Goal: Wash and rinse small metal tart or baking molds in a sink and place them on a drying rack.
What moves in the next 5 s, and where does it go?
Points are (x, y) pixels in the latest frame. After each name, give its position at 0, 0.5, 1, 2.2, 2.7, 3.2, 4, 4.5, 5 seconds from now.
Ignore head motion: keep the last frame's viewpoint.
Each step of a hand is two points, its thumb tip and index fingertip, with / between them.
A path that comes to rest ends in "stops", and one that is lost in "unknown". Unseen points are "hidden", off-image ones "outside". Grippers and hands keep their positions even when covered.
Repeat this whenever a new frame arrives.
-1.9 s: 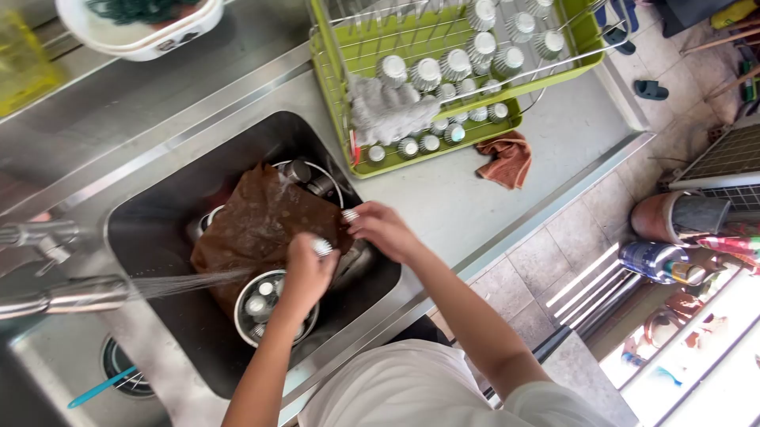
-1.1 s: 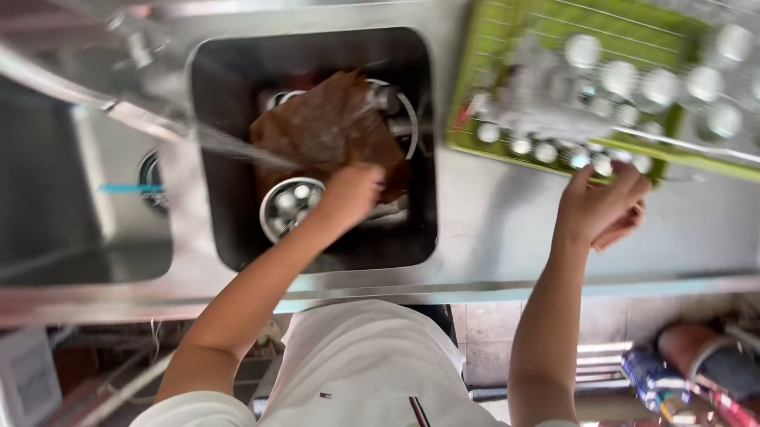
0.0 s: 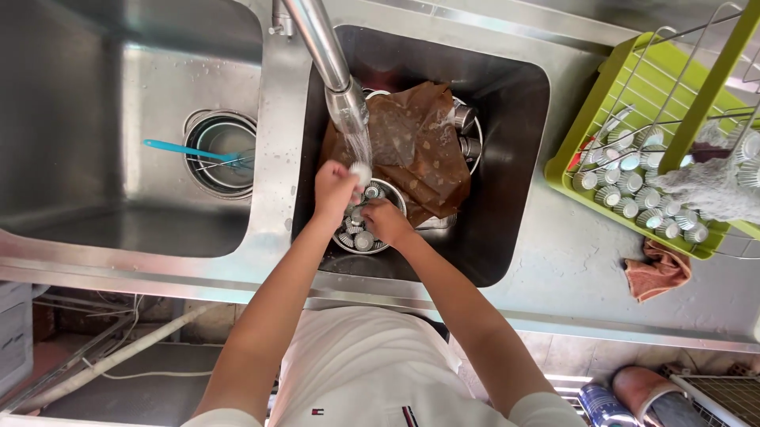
small fluted metal tart mold: (360, 173) (365, 135) (366, 134) (342, 147) (312, 169) (309, 179) (327, 155) (347, 129) (333, 130)
small fluted metal tart mold: hidden hidden hidden (357, 211) (356, 173) (351, 138) (359, 143) (372, 132) (362, 136)
left hand: (354, 178)/(348, 175) (356, 129)/(364, 120) (375, 146)/(360, 117) (341, 143)/(342, 140) (302, 155)/(311, 154) (299, 167)/(310, 167) (306, 144)/(329, 141) (350, 126)/(348, 113) (340, 139)/(329, 115)
right hand: (366, 219)/(364, 216) (357, 214)/(366, 216) (357, 214)/(364, 213) (370, 227)/(357, 217) (353, 174)/(351, 159) (359, 122)/(333, 125) (355, 142)/(345, 129) (362, 139)/(358, 122) (355, 126)/(351, 108)

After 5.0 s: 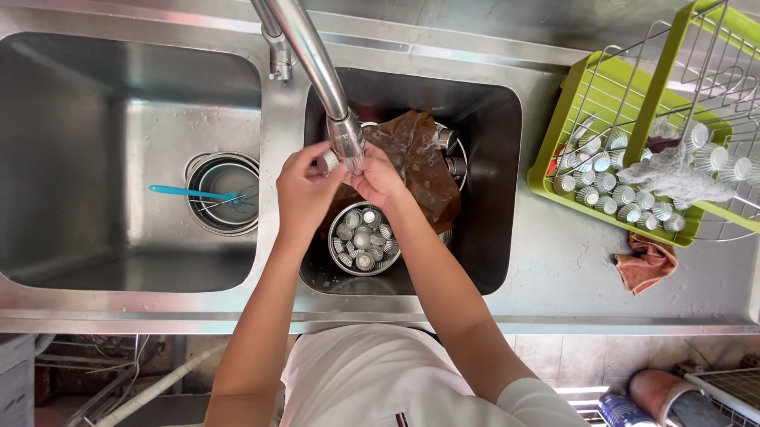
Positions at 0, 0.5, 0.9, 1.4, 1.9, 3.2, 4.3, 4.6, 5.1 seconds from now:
small fluted metal tart mold: (329, 160) (346, 165) (341, 163) (355, 165) (399, 218) (572, 106) stops
small fluted metal tart mold: (354, 165) (365, 161) (356, 157) (360, 147) (507, 206) hidden hidden hidden hidden
small fluted metal tart mold: hidden hidden hidden hidden hidden hidden hidden (343, 237) (345, 209)
left hand: (338, 165)/(326, 147) (349, 160)/(351, 151) (342, 154)/(353, 149) (375, 161)/(373, 146) (423, 224)/(419, 216) (331, 245)/(330, 241) (334, 252)/(332, 239) (338, 257)/(343, 244) (353, 210)/(347, 217)
right hand: (347, 157)/(342, 142) (352, 166)/(354, 166) (365, 149)/(355, 148) (366, 146)/(361, 143) (497, 211)/(506, 196) (420, 235)/(420, 231) (356, 215)/(349, 210) (370, 230)/(361, 224) (363, 249)/(359, 244)

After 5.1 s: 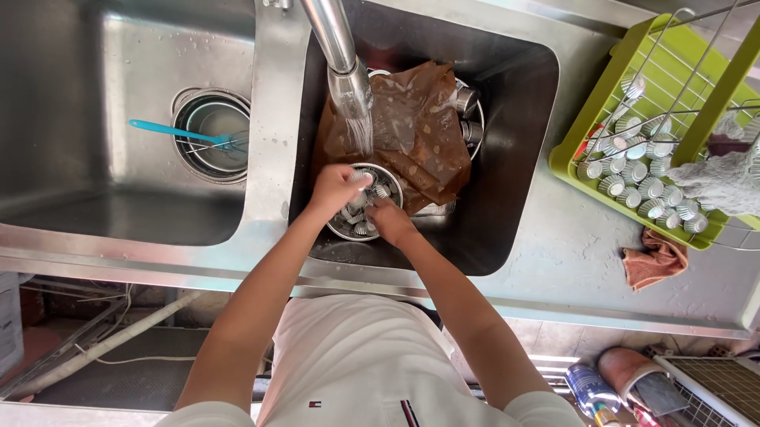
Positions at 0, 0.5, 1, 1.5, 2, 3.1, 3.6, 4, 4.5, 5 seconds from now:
small fluted metal tart mold: (360, 178) (363, 195) (373, 132) (330, 141) (343, 138) (354, 141) (359, 136) (364, 134) (385, 127) (381, 129)
small fluted metal tart mold: hidden (380, 201) (380, 159) (356, 141) (376, 141) (376, 143) (381, 131) (381, 131) (393, 125) (394, 130)
left hand: (369, 181)/(362, 187) (371, 211)/(369, 192) (362, 135)/(365, 126) (320, 139)/(320, 128) (330, 130)/(335, 133) (359, 147)/(344, 145) (372, 148)/(358, 145) (375, 146)/(368, 133) (398, 141)/(387, 128) (397, 134)/(387, 125)
right hand: (374, 221)/(370, 215) (376, 205)/(374, 197) (375, 160)/(378, 147) (367, 126)/(340, 124) (376, 120)/(365, 115) (361, 150)/(365, 138) (363, 141)/(365, 127) (358, 142)/(362, 125) (376, 131)/(389, 121) (376, 137)/(385, 125)

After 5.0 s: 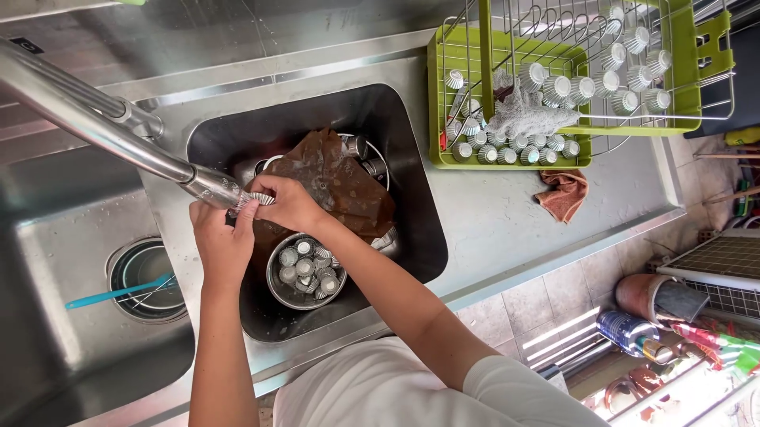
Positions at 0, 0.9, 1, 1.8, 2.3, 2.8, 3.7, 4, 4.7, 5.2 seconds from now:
small fluted metal tart mold: (240, 204) (220, 213) (226, 221) (602, 87) hidden hidden hidden hidden hidden hidden
small fluted metal tart mold: (262, 199) (250, 190) (253, 193) (756, 55) (629, 25) hidden hidden hidden hidden hidden
small fluted metal tart mold: hidden hidden hidden hidden hidden hidden (262, 219) (247, 210) (241, 212) (248, 204)
left hand: (255, 202)/(245, 199) (213, 209)/(196, 194) (209, 211)/(209, 197) (597, 100)/(603, 76) (588, 99)/(591, 96) (376, 223)/(376, 223) (256, 223)/(259, 225) (236, 203)/(248, 199) (226, 210)/(237, 206) (231, 201)/(247, 196)
right hand: (250, 211)/(253, 199) (239, 202)/(232, 179) (240, 209)/(238, 182) (717, 75)/outside (618, 37)/(640, 29) (603, 139)/(607, 127) (320, 262)/(311, 247) (320, 276)/(313, 254) (305, 259)/(313, 258) (309, 268)/(316, 263)

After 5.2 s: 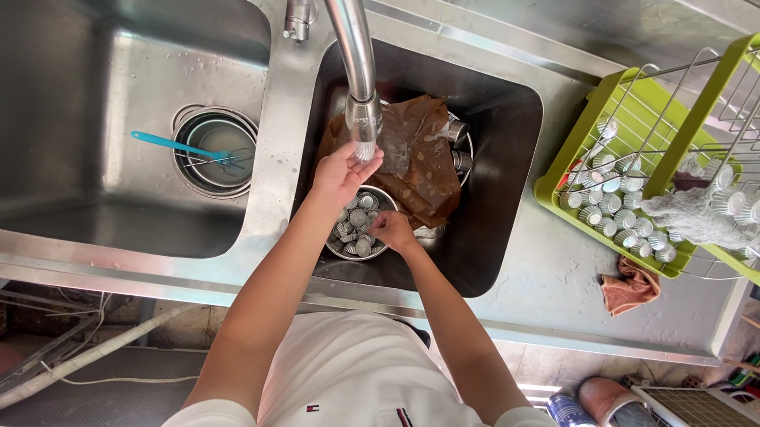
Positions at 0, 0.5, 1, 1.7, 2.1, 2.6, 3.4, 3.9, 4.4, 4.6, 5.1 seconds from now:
small fluted metal tart mold: (365, 151) (367, 181) (366, 212) (366, 214) (355, 212) (349, 202) (363, 157) (353, 151) (347, 159) (351, 161) (372, 158)
small fluted metal tart mold: hidden hidden (379, 215) (376, 208) (379, 201) (362, 157) (381, 156) (372, 166) (378, 165) (378, 160) (391, 157)
left hand: (354, 140)/(366, 142) (379, 162)/(379, 164) (380, 228)/(380, 202) (379, 228)/(379, 194) (375, 233)/(361, 203) (345, 192)/(351, 193) (358, 152)/(358, 145) (350, 169)/(351, 164) (359, 166)/(353, 154) (366, 167)/(356, 157) (386, 167)/(377, 156)
right hand: (369, 230)/(376, 229) (375, 232)/(380, 210) (383, 218)/(377, 209) (374, 213)/(373, 197) (386, 193)/(377, 192) (366, 147)/(356, 140) (384, 156)/(378, 155) (358, 174)/(361, 164) (363, 170)/(363, 152) (365, 167)/(374, 159) (384, 163)/(385, 150)

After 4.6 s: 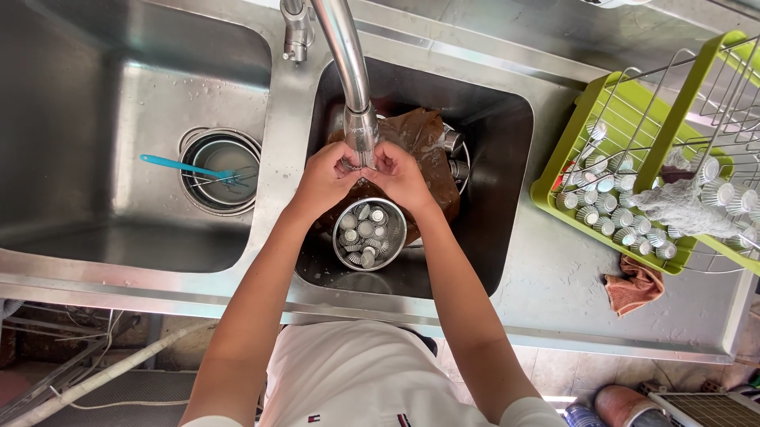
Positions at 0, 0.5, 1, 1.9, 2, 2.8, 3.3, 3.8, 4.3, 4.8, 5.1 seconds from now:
small fluted metal tart mold: (348, 166) (368, 162) (374, 158) (364, 150) (371, 153) (509, 248) hidden hidden hidden hidden hidden
small fluted metal tart mold: (374, 165) (387, 161) (397, 158) (385, 155) (389, 151) (549, 231) (656, 159) hidden hidden hidden hidden
small fluted metal tart mold: hidden hidden hidden hidden hidden hidden hidden hidden hidden (375, 206) (360, 174)
left hand: (362, 171)/(353, 162) (382, 170)/(373, 160) (393, 164)/(381, 151) (379, 153)/(370, 148) (386, 153)/(380, 147) (504, 254)/(508, 242) (601, 228)/(598, 221) (380, 226)/(379, 224) (370, 222)/(367, 219) (353, 171)/(351, 166) (357, 183)/(354, 179)
right hand: (362, 172)/(371, 163) (380, 167)/(381, 154) (384, 163)/(388, 155) (372, 160)/(385, 153) (376, 157)/(386, 146) (542, 234)/(550, 219) (680, 168)/(692, 165) (637, 197)/(642, 200) (365, 245)/(374, 235) (380, 203)/(372, 196) (365, 167)/(364, 164)

